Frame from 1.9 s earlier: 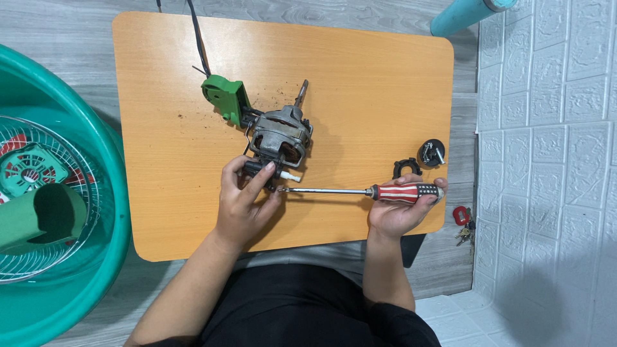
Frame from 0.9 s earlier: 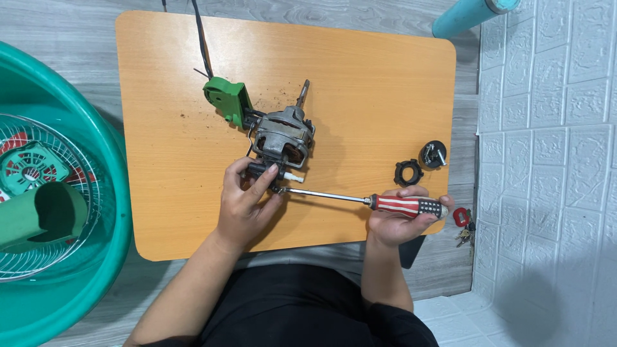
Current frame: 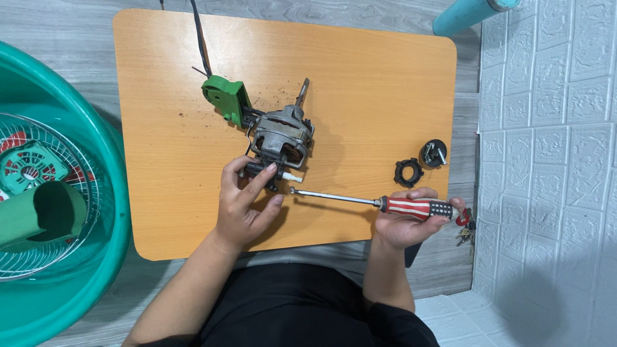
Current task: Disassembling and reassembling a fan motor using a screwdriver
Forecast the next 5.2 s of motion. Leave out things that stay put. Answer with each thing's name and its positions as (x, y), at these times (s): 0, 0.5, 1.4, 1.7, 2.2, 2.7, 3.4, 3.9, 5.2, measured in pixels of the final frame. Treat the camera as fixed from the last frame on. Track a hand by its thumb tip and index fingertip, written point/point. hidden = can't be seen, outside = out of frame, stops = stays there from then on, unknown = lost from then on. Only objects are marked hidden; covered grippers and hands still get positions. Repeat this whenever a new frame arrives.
screwdriver with stars-and-stripes handle: (393, 205) (392, 202) (390, 207) (390, 208) (398, 207) (397, 207) (399, 210) (408, 239) (403, 225)
small metal screw: (292, 191) (291, 192) (287, 207) (288, 208) (295, 204) (293, 204) (294, 204) (300, 216) (296, 214)
left hand: (281, 194)/(275, 166) (292, 194)/(273, 157) (297, 209)/(283, 203) (292, 203)/(287, 202) (291, 199)/(292, 196) (291, 197)/(292, 197) (292, 202)/(292, 200) (296, 212)/(299, 214) (305, 219)/(298, 204)
right hand: (452, 220)/(449, 197) (450, 212)/(443, 192) (448, 215)/(443, 188) (449, 215)/(446, 188) (457, 215)/(454, 188) (456, 217)/(452, 190) (461, 220)/(460, 194) (464, 276)/(491, 247) (465, 242)/(472, 214)

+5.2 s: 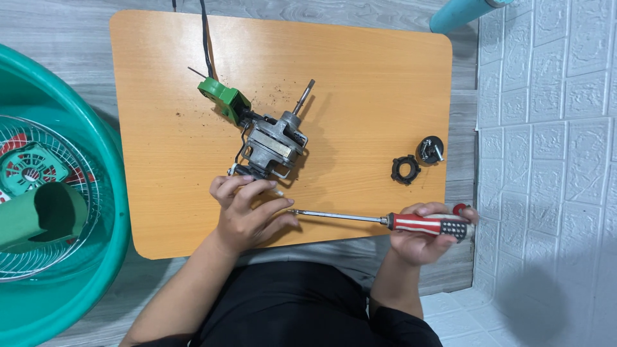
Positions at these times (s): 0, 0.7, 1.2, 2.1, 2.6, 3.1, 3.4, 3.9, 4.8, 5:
screwdriver with stars-and-stripes handle: (400, 222) (367, 205) (385, 204) (380, 215) (381, 218) (382, 203) (384, 204) (383, 202) (384, 194) (381, 188)
small metal screw: (292, 211) (271, 199) (287, 193) (280, 192) stops
left hand: (301, 216)/(294, 201) (261, 185)/(265, 176) (262, 187)/(272, 176) (261, 182)/(272, 174) (264, 182)/(274, 173) (263, 182)/(272, 173) (269, 185)/(279, 176) (274, 186)/(275, 171) stops
right hand: (462, 238)/(469, 210) (415, 210)/(416, 193) (437, 210)/(430, 195) (447, 246)/(439, 213) (429, 244)/(460, 228) (419, 216)/(459, 202) (421, 222)/(455, 205) (431, 220)/(451, 201) (431, 205)/(456, 178) (422, 196)/(455, 171)

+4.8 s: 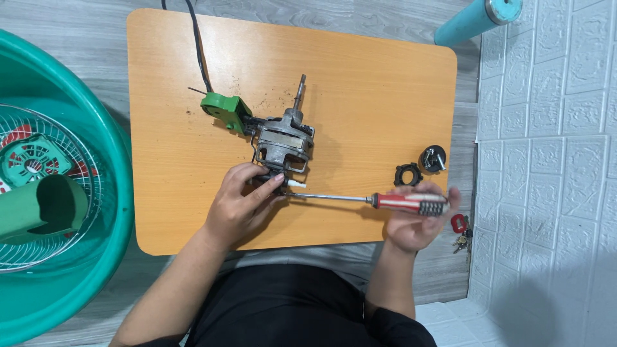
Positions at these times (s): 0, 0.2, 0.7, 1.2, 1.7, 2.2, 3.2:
screwdriver with stars-and-stripes handle: (386, 201) (384, 195) (384, 195) (385, 197) (385, 183) (386, 187) (386, 194)
right hand: (432, 213)/(457, 188) (424, 204)/(455, 181) (429, 205)/(445, 181) (440, 207)/(448, 185) (443, 194)/(448, 168) (444, 197)/(438, 173) (436, 204)/(442, 184)

